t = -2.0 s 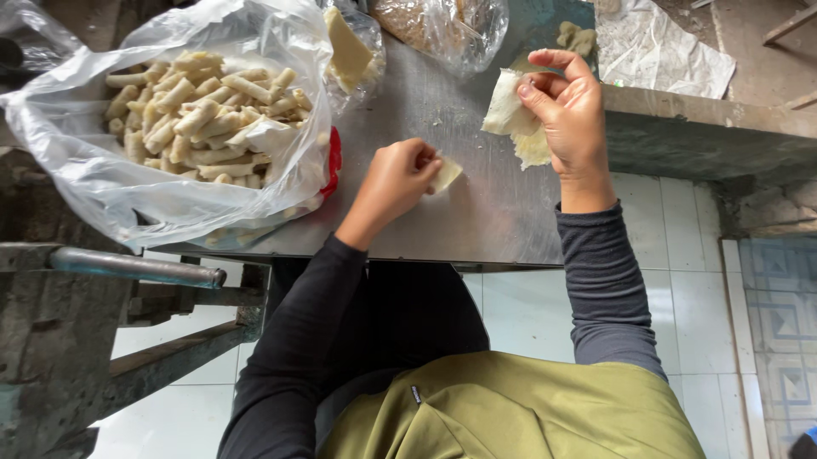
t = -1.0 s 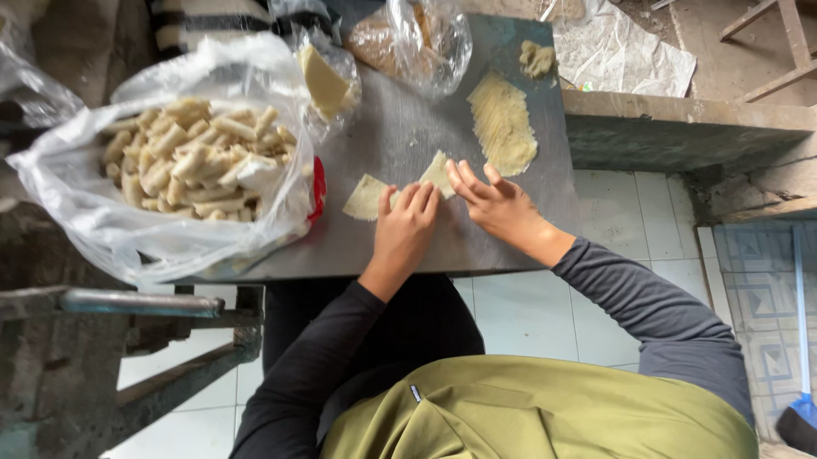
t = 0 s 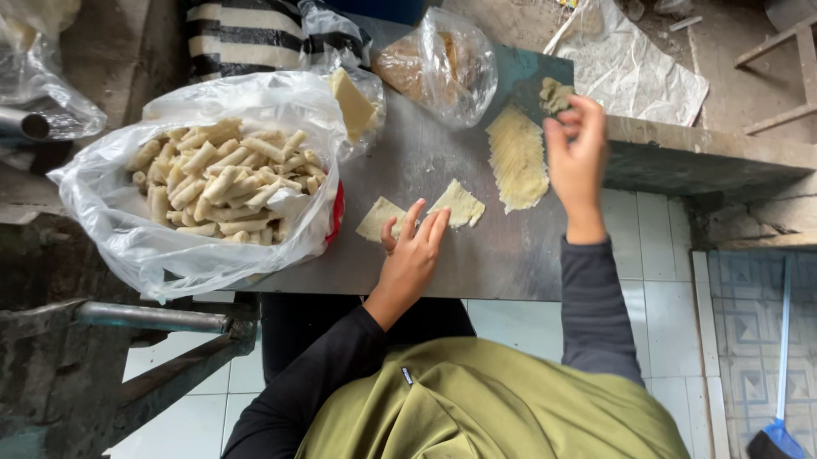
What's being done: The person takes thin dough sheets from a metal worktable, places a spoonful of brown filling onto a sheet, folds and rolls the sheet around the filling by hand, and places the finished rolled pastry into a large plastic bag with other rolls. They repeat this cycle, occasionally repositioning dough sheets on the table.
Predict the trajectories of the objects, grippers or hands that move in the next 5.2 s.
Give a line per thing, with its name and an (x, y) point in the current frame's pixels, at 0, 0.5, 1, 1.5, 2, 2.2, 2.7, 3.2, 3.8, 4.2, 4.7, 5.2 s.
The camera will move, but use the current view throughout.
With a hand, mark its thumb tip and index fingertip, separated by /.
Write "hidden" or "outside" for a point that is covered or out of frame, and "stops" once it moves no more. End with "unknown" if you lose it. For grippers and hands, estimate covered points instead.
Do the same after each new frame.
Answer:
thin dough sheet: (379, 221) (379, 221) (379, 221) (400, 226) (391, 222) stops
small clear plastic spoon: hidden hidden hidden hidden hidden hidden (451, 72) (438, 90) (452, 108) (418, 216) (402, 220) (400, 228)
clear plastic bag of brown filling: (437, 69) (437, 69) (437, 69) (437, 69) (437, 69) (434, 74) (444, 70) (432, 80) (427, 85) stops
left hand: (425, 240)/(443, 208) (435, 242)/(454, 205) (426, 237)/(438, 204) (380, 240)/(390, 207) (366, 236)/(356, 219) (370, 235)/(365, 224) (427, 61)/(392, 14) (406, 113)/(382, 67) (362, 232)/(363, 229) (375, 226)/(370, 219) (370, 240)/(361, 223) (366, 242)/(360, 226)
right hand: (548, 129)/(569, 107) (592, 219)/(570, 233) (589, 218)/(571, 229) (586, 217)/(568, 225) (544, 133)/(550, 120) (463, 94)/(471, 83) (461, 86)/(462, 73) (449, 93)/(445, 86) (483, 129)/(474, 123) (456, 218)/(444, 216) (441, 219)/(427, 214) (449, 230)/(429, 230)

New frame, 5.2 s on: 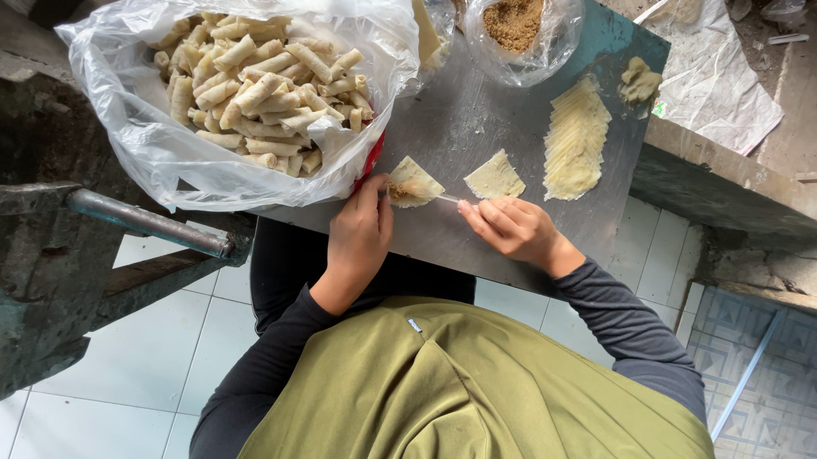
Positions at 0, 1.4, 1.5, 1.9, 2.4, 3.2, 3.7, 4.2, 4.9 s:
thin dough sheet: (411, 184) (416, 180) (415, 180) (410, 171) (409, 173) (408, 170) (409, 170) (408, 165) (408, 162)
small clear plastic spoon: (429, 193) (520, 22) stops
left hand: (387, 198)/(385, 178) (404, 192)/(407, 174) (403, 192)/(407, 174) (403, 193)/(406, 175) (399, 194)/(403, 189) (402, 182)/(399, 182) (408, 181)/(398, 180) (403, 167)/(394, 170) (403, 165)/(397, 165)
right hand: (481, 209)/(461, 204) (436, 191)/(445, 187) (434, 191)/(442, 187) (420, 198)/(414, 183) (417, 201)/(410, 183) (417, 185)/(421, 181) (418, 184)/(423, 174) (415, 173)/(422, 165) (410, 154)/(418, 144)

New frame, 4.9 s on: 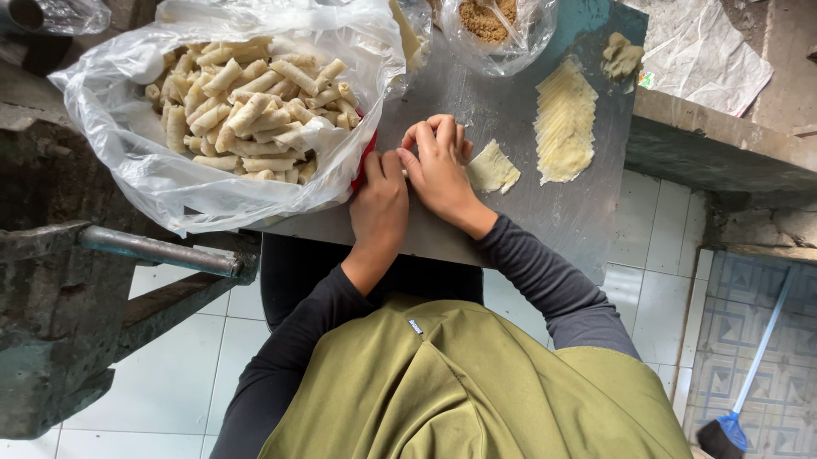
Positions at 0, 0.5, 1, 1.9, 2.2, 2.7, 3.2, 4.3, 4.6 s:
thin dough sheet: (493, 168) (483, 162) (441, 168) (445, 173) stops
small clear plastic spoon: (498, 17) (498, 17) (498, 17) outside outside (507, 9) (489, 114) (497, 147) (488, 31)
left hand: (398, 168)/(392, 168) (420, 174)/(403, 177) (233, 101)/(186, 82) (419, 177)/(417, 159) (421, 190)/(413, 172) (418, 181)/(416, 166) (414, 186)/(410, 165) (414, 186)/(413, 167) (427, 185)/(422, 168)
right hand: (403, 156)/(410, 145) (484, 179)/(489, 174) (485, 106)/(487, 104) outside outside outside/(530, 3) (548, 116)/(535, 118) (548, 163)/(535, 158) (495, 89)/(541, 47)

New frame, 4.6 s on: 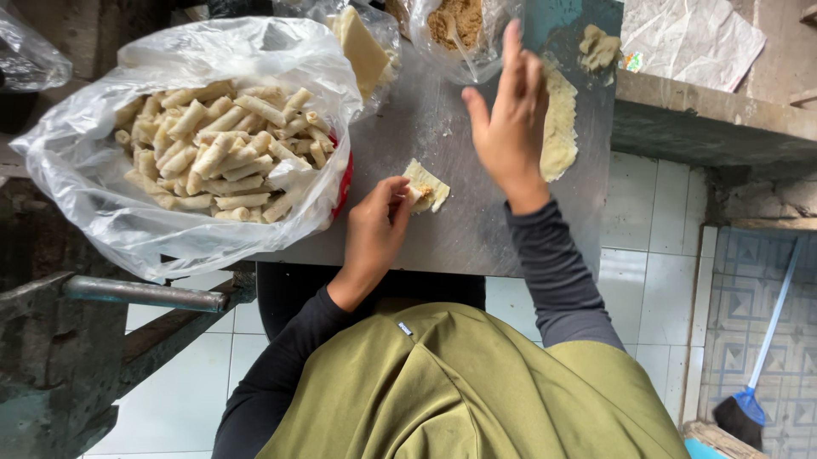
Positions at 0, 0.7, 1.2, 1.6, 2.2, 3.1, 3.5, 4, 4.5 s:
thin dough sheet: (425, 187) (417, 183) (416, 181) (416, 177) (416, 173) (417, 173) (416, 174) (421, 158) hidden
left hand: (410, 197)/(404, 180) (413, 200)/(410, 183) (408, 201)/(410, 193) (412, 186)/(406, 182) (413, 184)/(405, 183) (408, 188)/(407, 182) (410, 167)/(400, 166) (423, 159)/(411, 153) (231, 119)/(197, 99)
right hand: (469, 97)/(511, 51) (430, 198)/(436, 190) (424, 211)/(420, 192) (420, 187)/(428, 179) (422, 184)/(429, 178) (423, 184)/(426, 177) (421, 163)/(428, 161) (525, 138)/(525, 139) (531, 188)/(540, 173)

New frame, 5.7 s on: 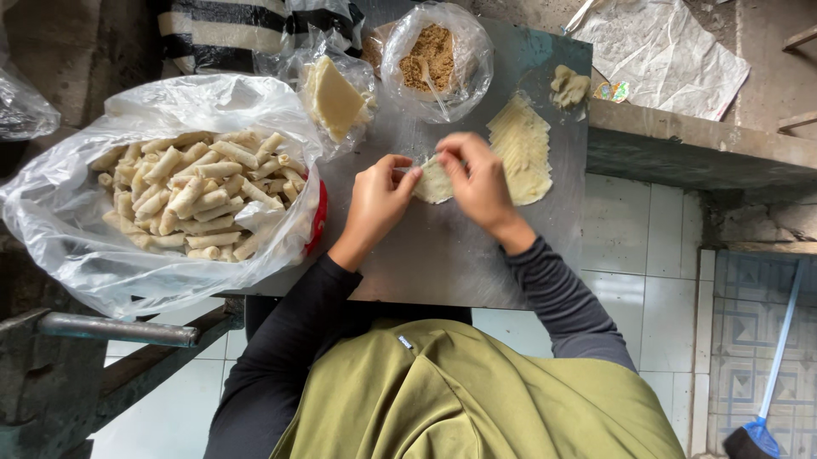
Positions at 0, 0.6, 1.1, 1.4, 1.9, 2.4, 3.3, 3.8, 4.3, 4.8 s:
small clear plastic spoon: (428, 78) (445, 53) (449, 64) (464, 93) (448, 188) (452, 199) (432, 66) stops
left hand: (416, 170)/(410, 162) (412, 182)/(409, 177) (403, 179)/(403, 170) (404, 179)/(402, 171) (404, 180)/(403, 166) (406, 177)/(406, 167) (425, 193)/(420, 190) (421, 203)/(420, 199) (417, 182)/(415, 182) (425, 180)/(411, 177)
right hand: (441, 153)/(443, 143) (464, 52)/(458, 51) (482, 55)/(469, 58) (517, 96)/(504, 96) (482, 197)/(472, 190) (482, 224)/(474, 214) (453, 193)/(462, 185) (433, 204)/(433, 185) (434, 181)/(439, 177) (431, 177)/(442, 174)

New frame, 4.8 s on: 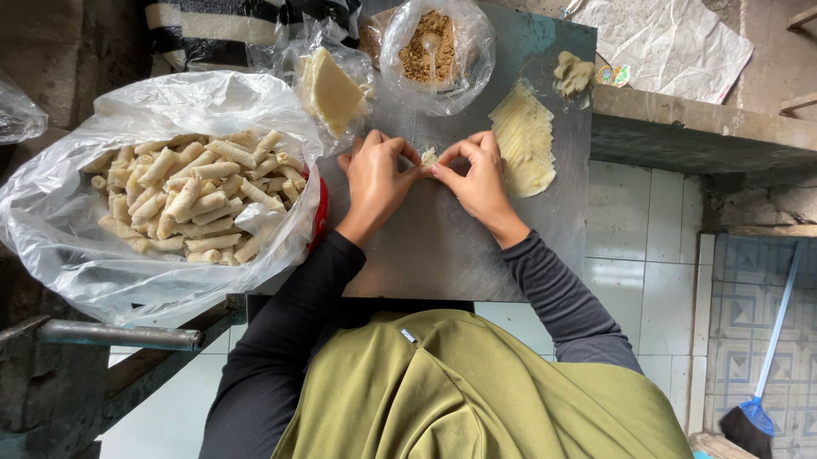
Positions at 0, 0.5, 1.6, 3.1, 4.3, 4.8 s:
thin dough sheet: hidden hidden (521, 179) (444, 171) stops
small clear plastic spoon: (431, 54) (431, 54) (431, 54) (430, 50) (438, 27) (450, 43)
left hand: (427, 171)/(412, 169) (423, 153)/(411, 144) (190, 186)/(162, 166) (425, 174)/(422, 163) stops
right hand: (433, 169)/(443, 165) (436, 152)/(448, 149) (521, 197)/(528, 182) (441, 91)/(426, 77) (449, 17)/(448, 18) (500, 28)/(483, 37)

